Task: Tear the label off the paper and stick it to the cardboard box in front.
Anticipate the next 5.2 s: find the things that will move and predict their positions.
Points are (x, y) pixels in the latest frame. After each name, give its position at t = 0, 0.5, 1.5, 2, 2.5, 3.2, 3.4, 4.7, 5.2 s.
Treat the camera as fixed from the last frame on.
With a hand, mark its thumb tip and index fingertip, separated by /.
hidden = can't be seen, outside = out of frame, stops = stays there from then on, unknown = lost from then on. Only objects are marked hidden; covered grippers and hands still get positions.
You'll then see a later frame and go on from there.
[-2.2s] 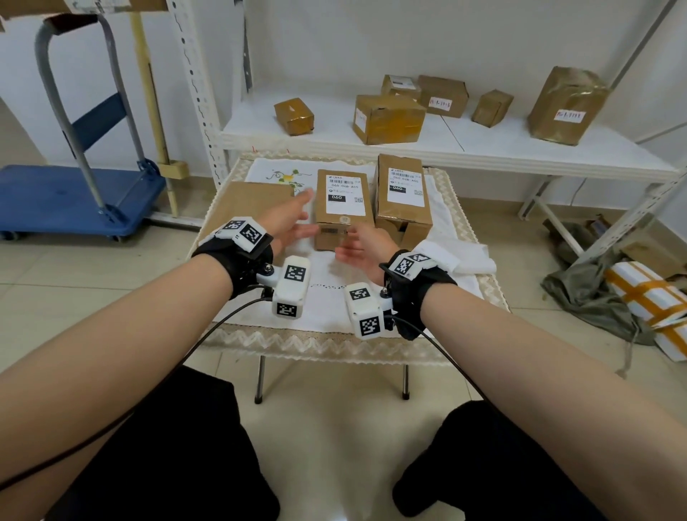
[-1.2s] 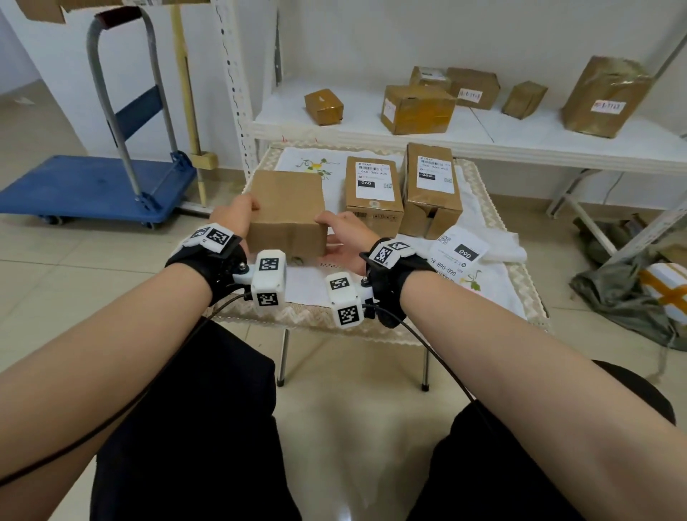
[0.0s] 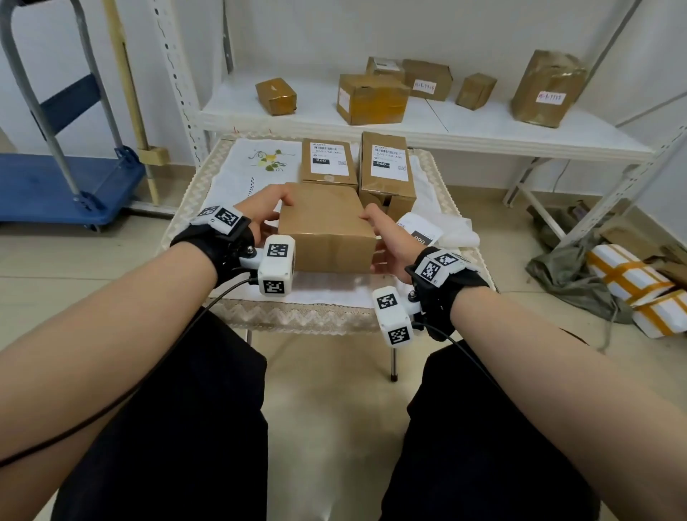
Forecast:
white printed shipping label: (419, 231) (419, 231) (407, 245) (407, 239) (390, 239) (387, 240) (383, 243) (388, 243) (387, 247)
white backing paper strip: (451, 230) (451, 230) (436, 235) (443, 225) (437, 222) (418, 209) (416, 210) (413, 219) (411, 221)
left hand: (296, 206)/(290, 215) (296, 214)/(293, 221) (360, 199)/(363, 203) (398, 207)/(398, 208) (412, 216)/(404, 215) (416, 218)/(403, 214) (416, 215)/(403, 213) (405, 219)/(401, 214) (412, 211)/(406, 213)
right hand: (360, 214)/(359, 238) (357, 219)/(350, 234) (450, 228)/(453, 225) (438, 226)/(436, 231) (410, 223)/(413, 227) (414, 218)/(406, 222) (412, 217)/(402, 221) (412, 221)/(416, 223) (414, 222)/(414, 223)

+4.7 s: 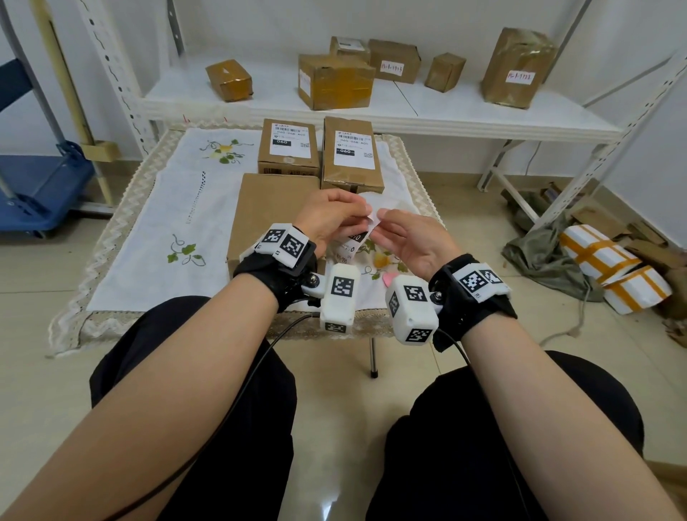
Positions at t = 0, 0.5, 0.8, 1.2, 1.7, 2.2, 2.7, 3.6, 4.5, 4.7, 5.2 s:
white printed shipping label: (353, 238) (353, 243) (351, 240) (364, 233) (360, 207) (361, 207) (358, 207) (349, 201) (319, 190) (328, 185) (333, 192)
white backing paper strip: (381, 211) (379, 213) (379, 211) (380, 207) (389, 210) (392, 207) (398, 207) (416, 217) (403, 225) (406, 214) (410, 222)
left hand: (370, 211)/(365, 206) (376, 202)/(370, 205) (370, 223)/(365, 202) (373, 209)/(365, 214) (356, 204)/(353, 202) (356, 201)/(354, 201) (349, 198)/(346, 199) (328, 190)/(337, 187) (284, 169)/(298, 166) (288, 169)/(302, 166) (300, 173)/(310, 173)
right hand: (377, 214)/(382, 215) (379, 214)/(380, 215) (375, 219)/(376, 218) (374, 213)/(371, 217) (391, 222)/(387, 220) (380, 212)/(380, 221) (383, 226)/(381, 225) (405, 232)/(403, 227) (406, 235)/(410, 227) (418, 231)/(409, 217) (416, 231)/(422, 227)

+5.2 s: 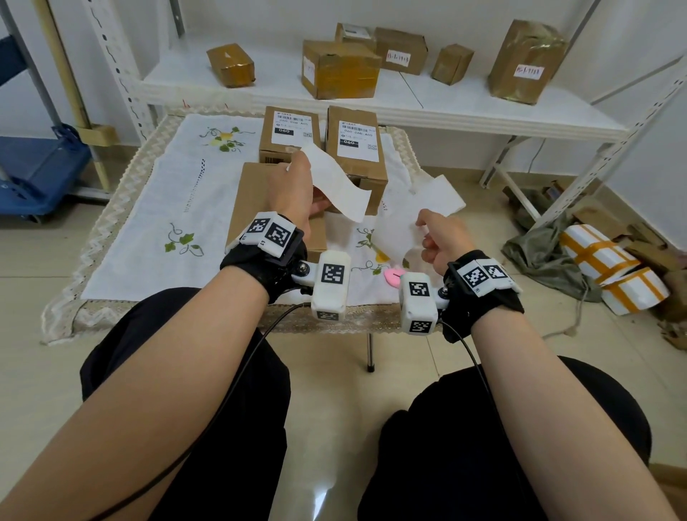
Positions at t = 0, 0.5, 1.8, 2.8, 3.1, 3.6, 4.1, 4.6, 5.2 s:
white printed shipping label: (336, 184) (338, 184) (339, 187) (339, 185) (339, 181) (329, 156) (312, 159) (286, 183) (279, 189)
white backing paper strip: (413, 217) (407, 217) (423, 218) (406, 216) (393, 187) stops
left hand: (303, 163)/(312, 164) (304, 162)/(313, 162) (308, 165)/(314, 165) (309, 164)/(314, 166) (313, 162)/(314, 168) (311, 167)/(312, 153) (265, 184)/(268, 155) (266, 175)/(262, 169) (272, 191)/(246, 165)
right hand: (419, 226)/(426, 222) (404, 230)/(407, 227) (428, 233)/(426, 228) (421, 208)/(422, 207) (401, 195)/(404, 194) (367, 128)/(352, 145) (328, 162)/(335, 143) (301, 180)/(298, 163) (296, 191)/(300, 163)

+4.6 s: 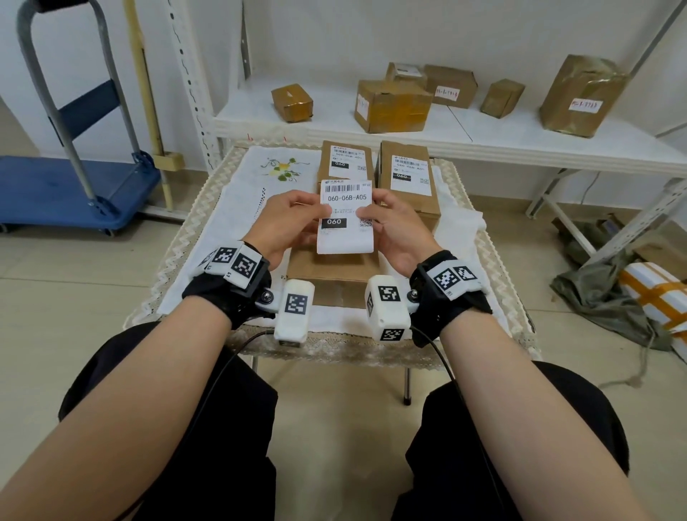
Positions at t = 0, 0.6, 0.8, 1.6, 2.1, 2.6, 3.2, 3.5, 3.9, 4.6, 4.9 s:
white printed shipping label: (345, 216) (337, 221) (339, 222) (341, 220) (340, 222) (337, 226) (339, 229) stops
left hand: (328, 208)/(323, 202) (332, 222)/(309, 198) (333, 228)/(322, 204) (339, 231)/(329, 196) (328, 240)/(325, 200) (326, 239)/(327, 206) (327, 241)/(327, 210) (326, 243)/(327, 211) stops
right hand: (359, 214)/(356, 197) (353, 223)/(357, 197) (354, 228)/(360, 199) (356, 227)/(358, 198) (353, 233)/(356, 198) (349, 232)/(351, 200) (349, 235)/(352, 204) (351, 237)/(349, 207) (349, 239)/(351, 207) (353, 241)/(347, 214) (350, 240)/(347, 214)

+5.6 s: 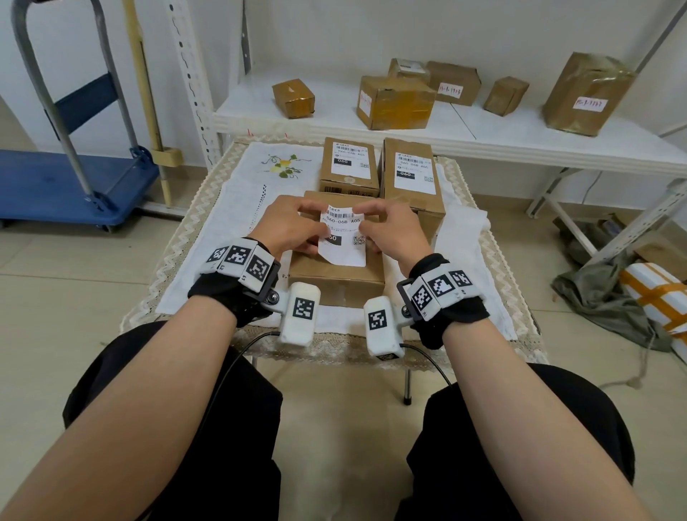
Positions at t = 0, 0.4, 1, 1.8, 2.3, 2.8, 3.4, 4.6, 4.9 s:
left hand: (329, 232)/(328, 208) (332, 223)/(328, 203) (319, 219)/(318, 203) (308, 188)/(315, 190) (319, 174)/(328, 193) (324, 171)/(333, 195) (321, 165)/(328, 188) (314, 204)/(313, 187) (297, 164)/(313, 180)
right hand: (362, 222)/(353, 210) (362, 223)/(355, 211) (364, 206)/(365, 205) (322, 207)/(327, 183) (325, 200)/(331, 176) (331, 194)/(339, 172) (325, 198)/(334, 171) (325, 197)/(332, 181) (301, 209)/(310, 179)

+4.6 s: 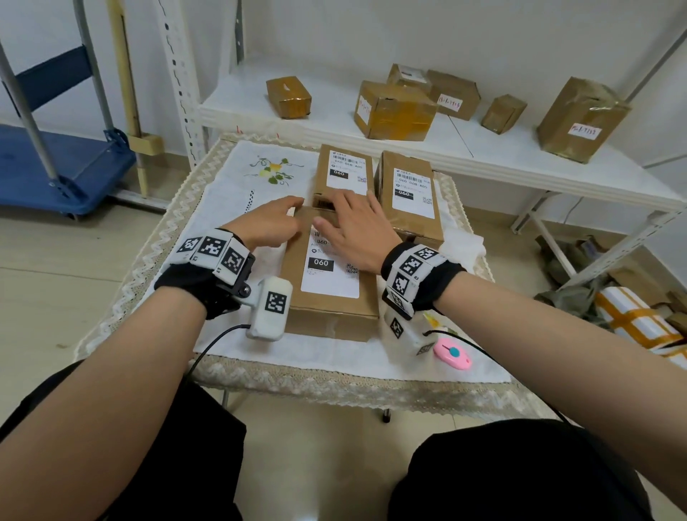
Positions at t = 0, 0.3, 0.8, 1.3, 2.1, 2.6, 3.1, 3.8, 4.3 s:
left hand: (306, 222)/(306, 201) (291, 179)/(306, 195) (294, 177)/(305, 187) (304, 189)/(300, 190) (339, 227)/(323, 188) (324, 216)/(307, 182) (347, 193)/(328, 191) (355, 247)/(352, 230) (355, 230)/(357, 215)
right hand: (319, 215)/(326, 196) (292, 227)/(303, 192) (288, 216)/(295, 193) (315, 217)/(319, 192) (342, 233)/(342, 202) (340, 230)/(342, 200) (350, 233)/(350, 200) (362, 211)/(363, 186) (361, 212)/(361, 190)

